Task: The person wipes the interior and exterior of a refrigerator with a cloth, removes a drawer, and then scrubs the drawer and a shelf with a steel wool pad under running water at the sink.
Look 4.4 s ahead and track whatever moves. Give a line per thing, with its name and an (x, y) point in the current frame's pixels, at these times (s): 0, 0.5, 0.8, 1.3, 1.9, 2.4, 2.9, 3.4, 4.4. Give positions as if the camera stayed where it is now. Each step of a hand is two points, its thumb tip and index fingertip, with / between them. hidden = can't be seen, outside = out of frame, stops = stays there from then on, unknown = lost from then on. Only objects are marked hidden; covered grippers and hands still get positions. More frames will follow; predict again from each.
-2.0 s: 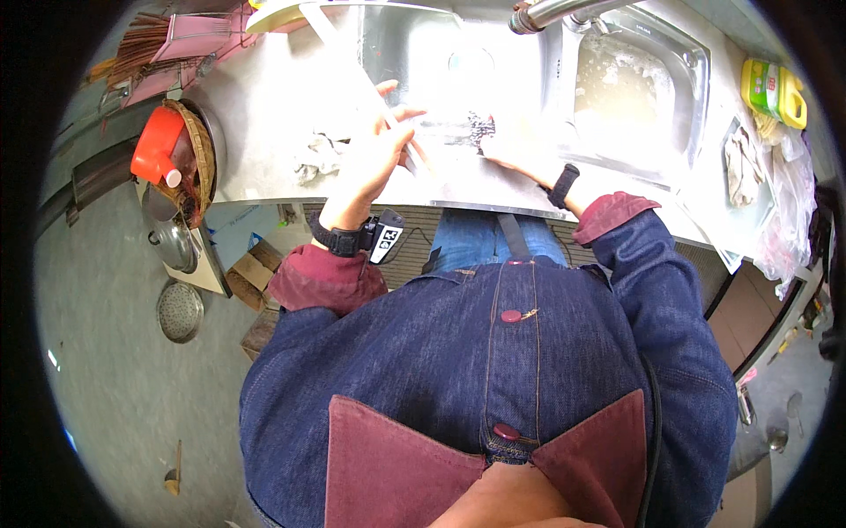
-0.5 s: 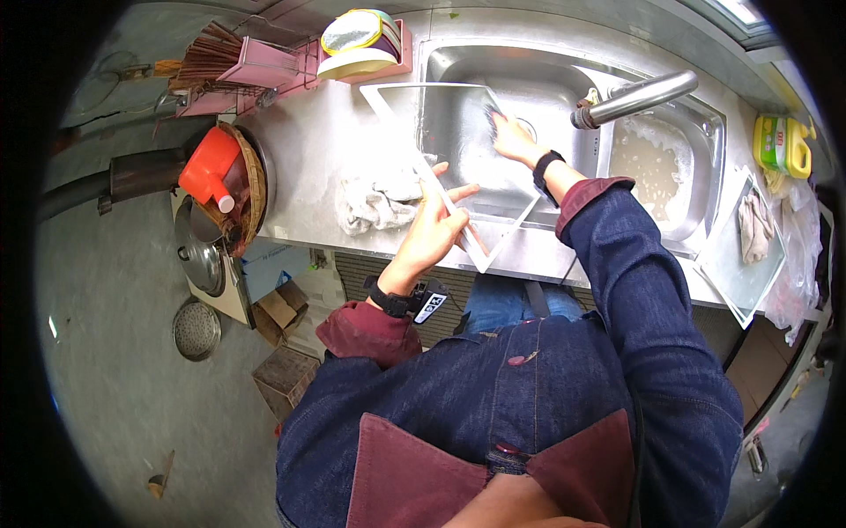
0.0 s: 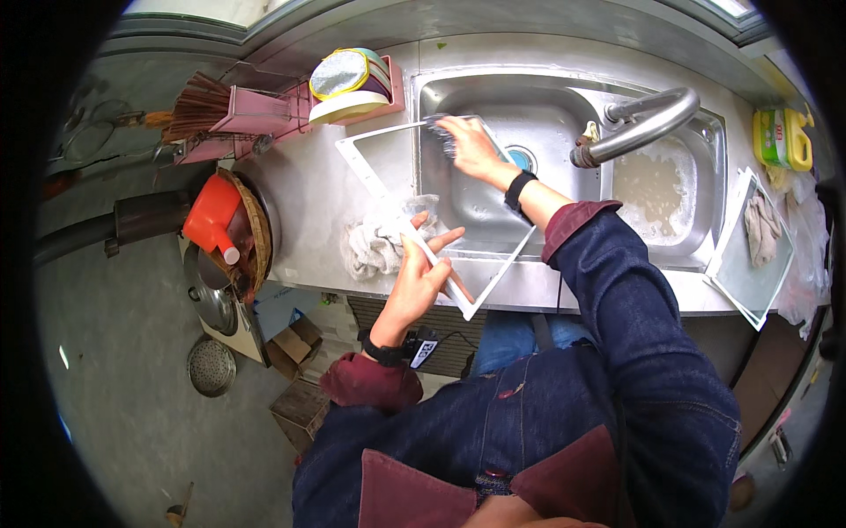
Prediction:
white-framed glass refrigerator shelf: (443, 198) (447, 195) (445, 192) (446, 192) (472, 169) (500, 205) (522, 198) (532, 193) (506, 191)
steel wool pad: (442, 136) (467, 170) (483, 193) (509, 234) (520, 189) (581, 204) (562, 206) (451, 176) (583, 154)
round blue sink stopper: (520, 160) (512, 186) stops
left hand: (446, 262)/(425, 215) (448, 263)/(427, 212) (446, 259)/(428, 210) (456, 249)/(436, 204) (477, 208)/(483, 158) (475, 159)/(461, 146) (499, 159)/(483, 139) (506, 152)/(482, 147) (487, 181)/(472, 169)
right hand: (457, 146)/(434, 120) (525, 203)/(526, 201) (502, 178)/(504, 173) (512, 241)/(500, 221) (539, 251)/(525, 188) (580, 223)/(577, 187) (571, 204)/(575, 202) (436, 190)/(468, 168) (584, 160)/(604, 152)

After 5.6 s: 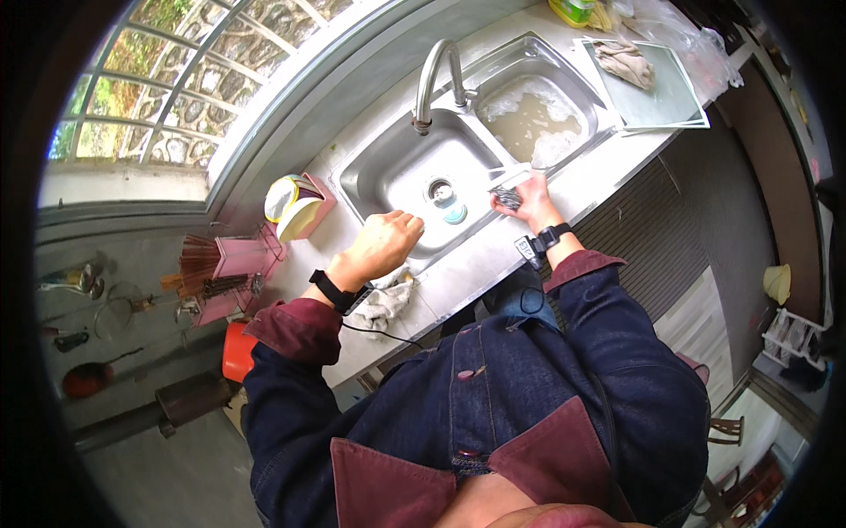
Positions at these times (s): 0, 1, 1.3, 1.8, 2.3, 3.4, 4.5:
white-framed glass refrigerator shelf: (456, 218) (410, 200) (415, 197) (416, 195) (413, 192) (409, 222) (449, 206)
steel wool pad: (508, 199) (502, 194) (482, 100) (450, 153) (478, 156) (474, 195) (557, 147)
left hand: (417, 236)/(412, 232) (403, 207)/(379, 211) (400, 214)/(377, 216) (397, 210)/(373, 214) (400, 204)/(374, 211) (391, 233)/(384, 224) (387, 254)/(390, 252)
right hand: (516, 168)/(497, 175) (479, 173)/(490, 192) (473, 104)/(475, 94) (443, 147)/(442, 145) (478, 153)/(467, 150) (477, 201)/(472, 200) (545, 163)/(546, 161)

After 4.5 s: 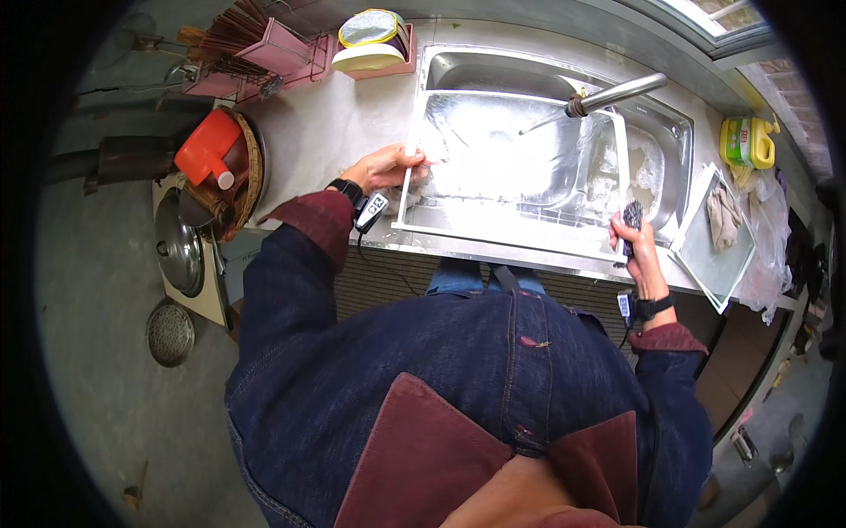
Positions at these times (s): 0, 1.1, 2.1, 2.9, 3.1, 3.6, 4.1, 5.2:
white-framed glass refrigerator shelf: (513, 172) (481, 143) (482, 86) (454, 110) (459, 118) (462, 125) (486, 148) (495, 126)
steel wool pad: (632, 222) (574, 238) (578, 146) (465, 158) (553, 145) (521, 154) (538, 175) (589, 190)
left hand: (421, 157)/(424, 157) (389, 111)/(399, 96) (400, 77)/(403, 60) (421, 161)/(411, 150) (423, 167)/(412, 159) (446, 172)/(436, 166) (468, 186)/(457, 191) (495, 105)/(498, 111)
right hand: (613, 222)/(613, 220) (560, 225)/(559, 228) (563, 127)/(565, 132) (480, 178)/(467, 144) (536, 161)/(531, 131) (525, 177)/(515, 148) (529, 198)/(513, 171) (579, 163)/(578, 168)

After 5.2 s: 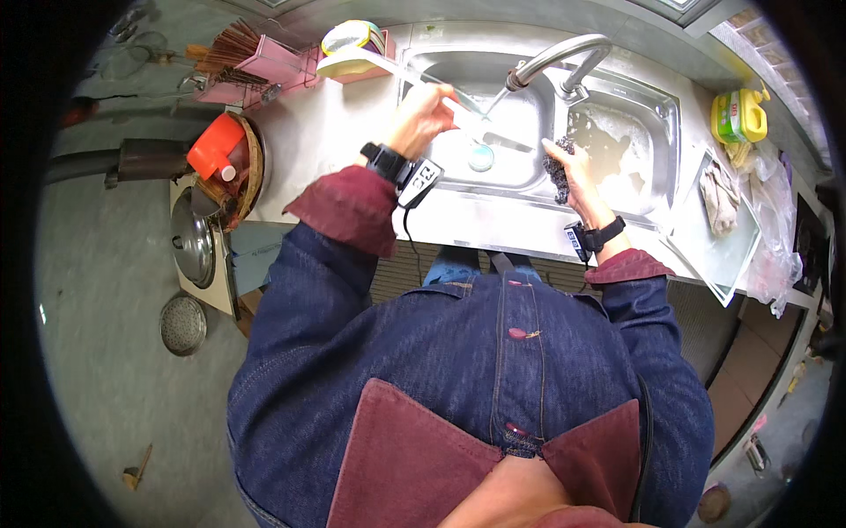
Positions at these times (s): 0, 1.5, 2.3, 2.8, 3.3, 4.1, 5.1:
white-framed glass refrigerator shelf: (456, 112) (482, 137) (515, 152) (515, 157) (508, 175) (452, 144) (427, 95)
steel wool pad: (559, 169) (593, 249) (536, 247) (574, 207) (538, 229) (470, 181) (485, 207)
left hand: (450, 92)/(455, 98) (394, 76)/(401, 89) (458, 120)/(459, 113) (444, 136)/(453, 139) (442, 156)/(449, 161) (419, 223)/(430, 167) (377, 80)/(397, 73)
right hand: (545, 143)/(546, 149) (591, 212)/(587, 223) (557, 207)/(529, 204) (576, 178)/(571, 168) (534, 197)/(540, 183) (466, 158)/(470, 149) (480, 174)/(478, 181)

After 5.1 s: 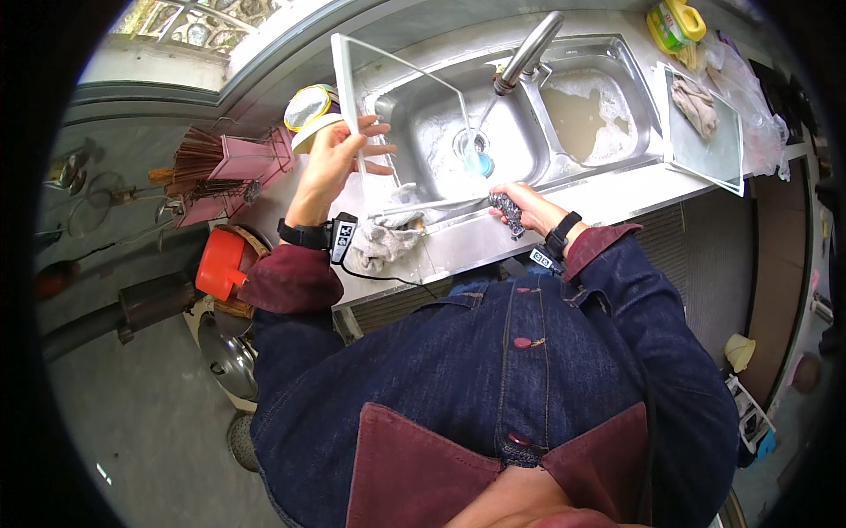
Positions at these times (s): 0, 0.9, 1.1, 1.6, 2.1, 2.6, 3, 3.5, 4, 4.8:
white-framed glass refrigerator shelf: (412, 132) (383, 162) (391, 169) (449, 168) (471, 167) (507, 152) (505, 141) (501, 159) (478, 183) (498, 192)
steel wool pad: (508, 213) (510, 172) (523, 166) (601, 185) (639, 220) (625, 247) (574, 224) (641, 184) (575, 152) (610, 227)
left hand: (365, 135)/(379, 121) (363, 200)/(360, 172) (365, 202)/(364, 178) (349, 189)/(368, 175) (367, 178)/(389, 167) (369, 166)/(422, 148) (477, 169)/(483, 168) (414, 161)/(428, 157) (390, 178)/(409, 166) (367, 161)/(411, 148)
right hand: (490, 184)/(490, 191) (500, 147)/(493, 154) (512, 142)/(504, 152) (583, 156)/(580, 165) (623, 186)/(607, 197) (618, 207)/(604, 211) (560, 183)/(560, 191) (630, 147)/(607, 156) (549, 130)/(536, 145) (596, 187)/(586, 190)

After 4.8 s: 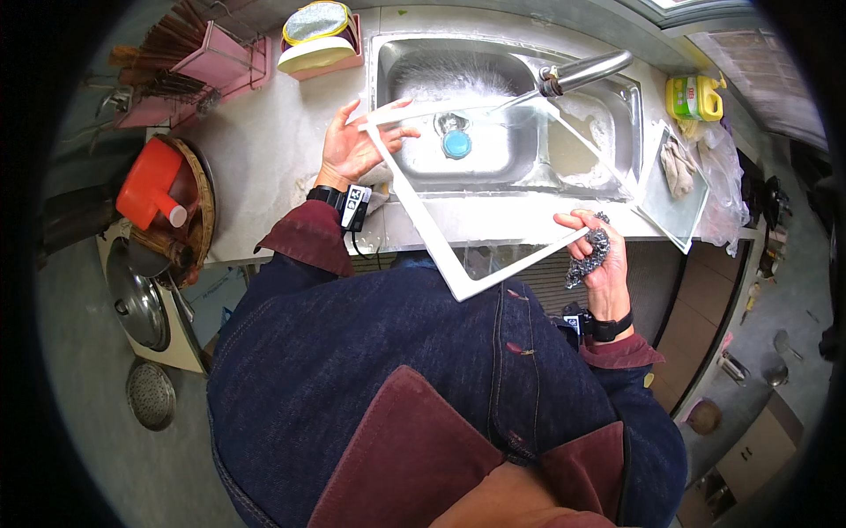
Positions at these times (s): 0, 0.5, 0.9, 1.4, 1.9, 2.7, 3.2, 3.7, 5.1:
white-framed glass refrigerator shelf: (496, 185) (545, 161) (546, 145) (537, 135) (519, 131) (457, 175) (443, 155) (444, 120) (450, 116)
steel wool pad: (591, 252) (569, 232) (547, 219) (535, 207) (557, 208) (578, 239) (533, 200) (483, 152) (454, 148)
left hand: (363, 103)/(411, 106) (453, 153)/(458, 154) (451, 131)/(458, 123) (450, 95)/(465, 98) (414, 86)/(440, 102) (340, 109)/(357, 108) (353, 170)/(361, 104) (422, 210)/(387, 104) (523, 140)/(502, 73)
right hand: (590, 213)/(578, 211) (583, 197)/(576, 193) (558, 185)/(555, 184) (551, 171)/(545, 172) (569, 171)/(558, 171) (573, 200)/(560, 206) (517, 171)/(504, 166) (475, 121)/(470, 124) (423, 117)/(404, 113)

